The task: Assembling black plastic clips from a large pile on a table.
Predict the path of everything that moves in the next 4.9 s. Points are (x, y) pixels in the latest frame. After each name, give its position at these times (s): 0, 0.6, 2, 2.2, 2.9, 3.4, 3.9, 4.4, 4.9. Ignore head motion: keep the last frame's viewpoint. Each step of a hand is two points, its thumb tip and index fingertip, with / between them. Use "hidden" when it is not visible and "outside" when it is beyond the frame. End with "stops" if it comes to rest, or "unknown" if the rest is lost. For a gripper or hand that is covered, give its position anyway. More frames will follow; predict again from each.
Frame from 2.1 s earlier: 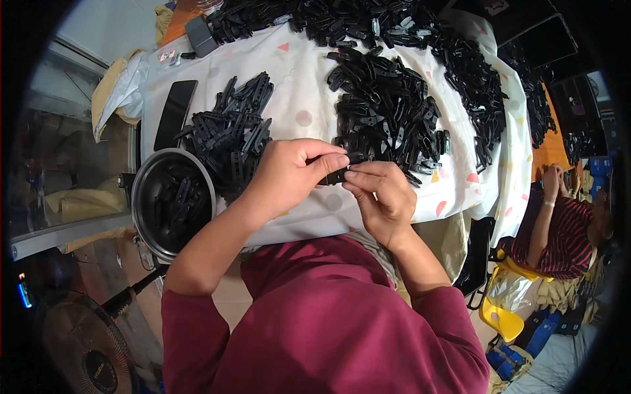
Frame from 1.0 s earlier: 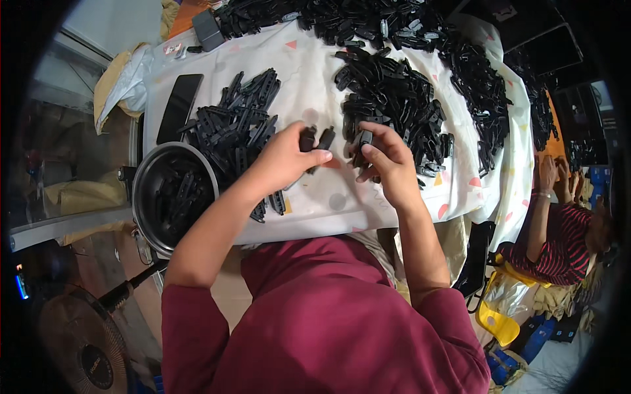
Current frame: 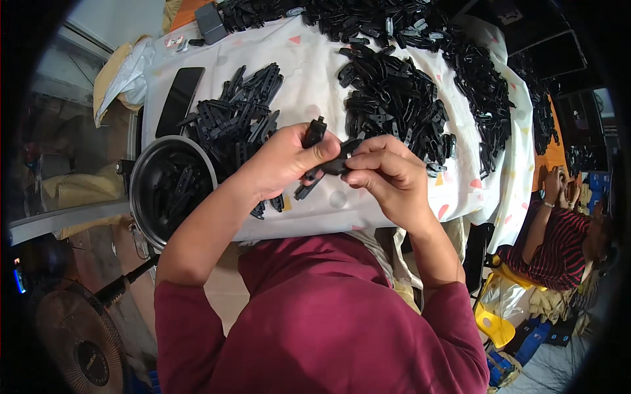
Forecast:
long black clip base: (314, 133) (310, 159) (297, 153) (302, 165) (279, 175) (251, 177) hidden hidden hidden
oval black clip lever: (312, 136) (306, 163) (294, 159) (300, 171) (276, 180) (248, 182) hidden hidden hidden
long black clip base: (337, 154) (339, 153) (316, 147) (319, 160) (301, 176) (275, 188) hidden hidden hidden
oval black clip lever: (338, 164) (337, 162) (313, 152) (317, 166) (300, 181) (279, 197) hidden hidden hidden
long black clip base: (309, 185) (309, 185) (339, 147) (338, 161) (329, 166) (292, 177) hidden hidden hidden
oval black clip lever: hidden hidden (351, 165) (350, 168) (338, 180) (295, 193) hidden hidden hidden
long black clip base: hidden hidden hidden hidden hidden hidden hidden (326, 155) (329, 170)
oval black clip lever: hidden hidden (351, 122) (351, 122) (351, 122) (351, 122) (341, 115) (344, 173) (329, 182)
left hand: (339, 140)/(335, 153) (326, 182)/(330, 155) (340, 166)/(330, 135) (348, 190)/(338, 143) (323, 197)/(309, 158) (270, 192)/(282, 158) (241, 173)/(226, 157) (318, 162)/(322, 151) (327, 197)/(329, 161)
right hand: (350, 176)/(352, 164) (347, 170)/(358, 124) (354, 175)/(354, 153) (356, 178)/(357, 154) (331, 190)/(353, 155) (290, 226)/(313, 186) (337, 134)/(338, 113) (354, 175)/(355, 162) (337, 184)/(346, 168)

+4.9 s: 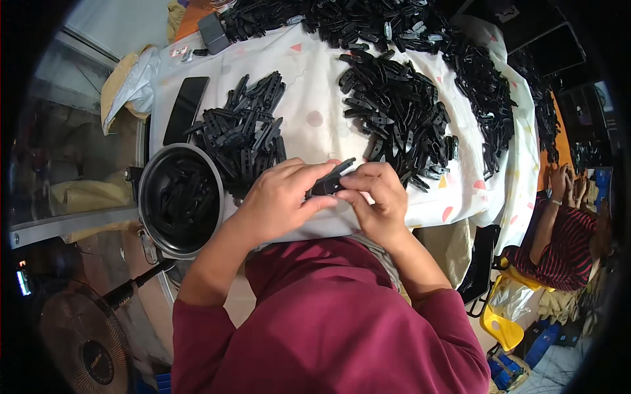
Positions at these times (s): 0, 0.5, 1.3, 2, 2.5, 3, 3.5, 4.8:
long black clip base: (331, 174) (319, 161) (299, 140) hidden hidden hidden hidden hidden
oval black clip lever: (329, 185) (316, 169) (294, 144) hidden hidden hidden hidden hidden
long black clip base: hidden hidden hidden hidden (305, 129) (341, 132) (307, 147) (300, 135)
oval black clip lever: hidden hidden hidden hidden (365, 134) (346, 149) (313, 155) (298, 137)
left hand: (330, 201)/(331, 165) (271, 138)/(267, 127) (332, 156)/(333, 150) (195, 192)/(179, 168) (299, 137)/(298, 130) (312, 143)/(330, 117) (302, 152)/(303, 132) (327, 131)/(326, 137)
right hand: (339, 188)/(347, 171) (378, 135)/(382, 121) (346, 164)/(354, 151) (378, 127)/(381, 117) (365, 147)/(369, 135) (354, 162)/(361, 143) (316, 170)/(324, 145) (346, 151)/(350, 138)

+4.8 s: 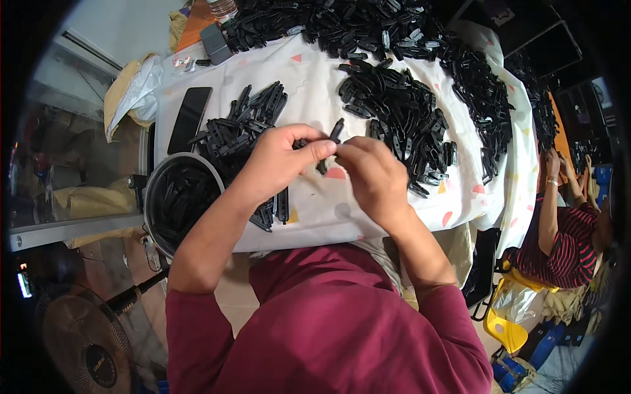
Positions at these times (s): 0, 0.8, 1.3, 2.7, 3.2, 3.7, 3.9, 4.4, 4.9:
long black clip base: (332, 139) (314, 179) hidden hidden hidden hidden hidden hidden hidden
long black clip base: hidden hidden hidden (331, 150) (308, 176) (263, 182) (182, 187) hidden hidden
oval black clip lever: hidden hidden (357, 117) (333, 162) (311, 187) (262, 188) (182, 192) hidden hidden
oval black clip lever: hidden hidden hidden hidden hidden hidden hidden (346, 121) (316, 155)
left hand: (327, 141)/(326, 146) (309, 197)/(311, 176) (267, 139)/(259, 131) (326, 180)/(318, 153) (300, 198)/(304, 169) (258, 199)/(255, 171) (189, 198)/(175, 178) (250, 139)/(246, 137) (315, 166)/(314, 138)
right hand: (346, 160)/(349, 148) (321, 193)/(325, 166) (352, 117)/(350, 103) (338, 169)/(346, 144) (313, 198)/(316, 164) (337, 150)/(337, 130) (367, 111)/(373, 104) (350, 130)/(353, 122) (328, 161)/(331, 144)

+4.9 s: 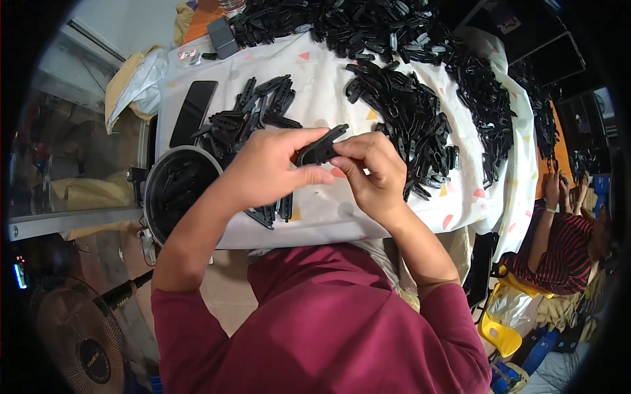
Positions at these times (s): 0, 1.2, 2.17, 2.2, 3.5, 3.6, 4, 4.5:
long black clip base: (322, 142) (297, 114) hidden hidden hidden hidden hidden hidden
oval black clip lever: (323, 154) (294, 118) hidden hidden hidden hidden hidden hidden
long black clip base: hidden hidden hidden hidden (286, 106) (286, 106) (314, 100) (342, 111)
oval black clip lever: hidden hidden (349, 86) (349, 86) (354, 88) (352, 89) (355, 112) (343, 131)
left hand: (322, 165)/(321, 136) (329, 134)/(333, 128) (287, 99)/(271, 92) (285, 97)/(270, 91) (193, 191)/(182, 169) (214, 171)/(204, 148) (304, 106)/(301, 102) (323, 118)/(333, 98)
right hand: (335, 160)/(339, 143) (343, 144)/(344, 132) (363, 108)/(369, 98) (363, 111)/(367, 100) (347, 97)/(358, 83) (348, 96)/(356, 84) (357, 115)/(356, 107) (352, 141)/(355, 123)

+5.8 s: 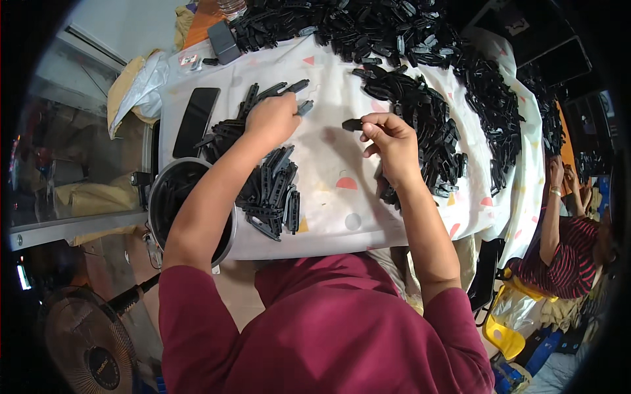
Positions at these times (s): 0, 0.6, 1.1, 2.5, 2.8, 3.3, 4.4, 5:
long black clip base: (303, 108) (354, 143) (327, 163) (324, 121) (325, 118) hidden hidden hidden
oval black clip lever: (356, 125) (351, 162) (329, 169) hidden hidden hidden hidden hidden
long black clip base: (294, 88) (294, 88) (294, 88) (342, 126) (353, 134) (338, 164) hidden hidden
oval black clip lever: hidden hidden hidden (367, 136) (352, 151) (344, 172) hidden hidden
long black clip base: hidden hidden hidden hidden hidden hidden (273, 119) (322, 155)
oval black clip lever: hidden hidden hidden hidden hidden hidden (343, 137) (328, 167)
left hand: (294, 119)/(285, 112) (351, 151)/(349, 146) (322, 187)/(323, 160) (354, 129)/(348, 117) (355, 144)/(346, 128) (342, 190)/(330, 156) (284, 142)/(271, 127) (326, 189)/(322, 151)
right hand: (362, 128)/(364, 120) (364, 167)/(367, 155) (343, 180)/(347, 151) (382, 131)/(383, 112) (370, 150)/(367, 139) (355, 170)/(358, 142) (357, 139)/(356, 128) (340, 165)/(349, 134)

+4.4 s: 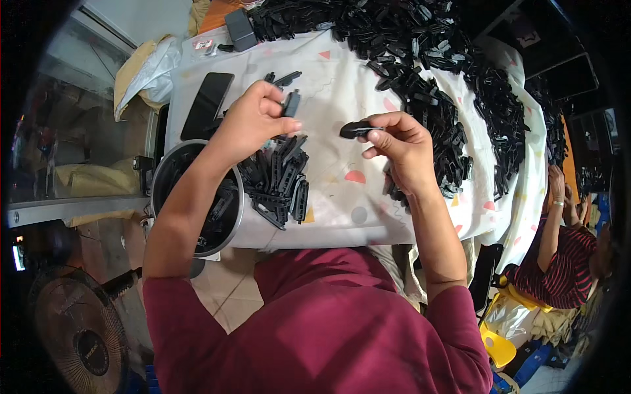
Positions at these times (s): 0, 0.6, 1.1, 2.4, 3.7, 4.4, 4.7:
long black clip base: (290, 106) (338, 143) (257, 93) (276, 68) (329, 141) hidden hidden
oval black clip lever: (358, 129) (343, 155) (255, 95) (273, 71) (325, 145) hidden hidden
long black clip base: hidden hidden (289, 80) (293, 77) (351, 134) hidden hidden
oval black clip lever: hidden hidden hidden (375, 66) (351, 141) hidden hidden
long black clip base: hidden hidden hidden hidden hidden (282, 98) (314, 83)
left hand: (299, 130)/(286, 114) (340, 177)/(338, 140) (276, 106)/(266, 99) (292, 89)/(288, 72) (340, 159)/(335, 131) (258, 108)/(255, 96) (305, 91)/(302, 89)
right hand: (372, 132)/(371, 121) (355, 154)/(366, 125) (393, 93)/(388, 82) (364, 77)/(372, 59) (345, 155)/(353, 126) (419, 99)/(425, 91) (396, 109)/(398, 97)

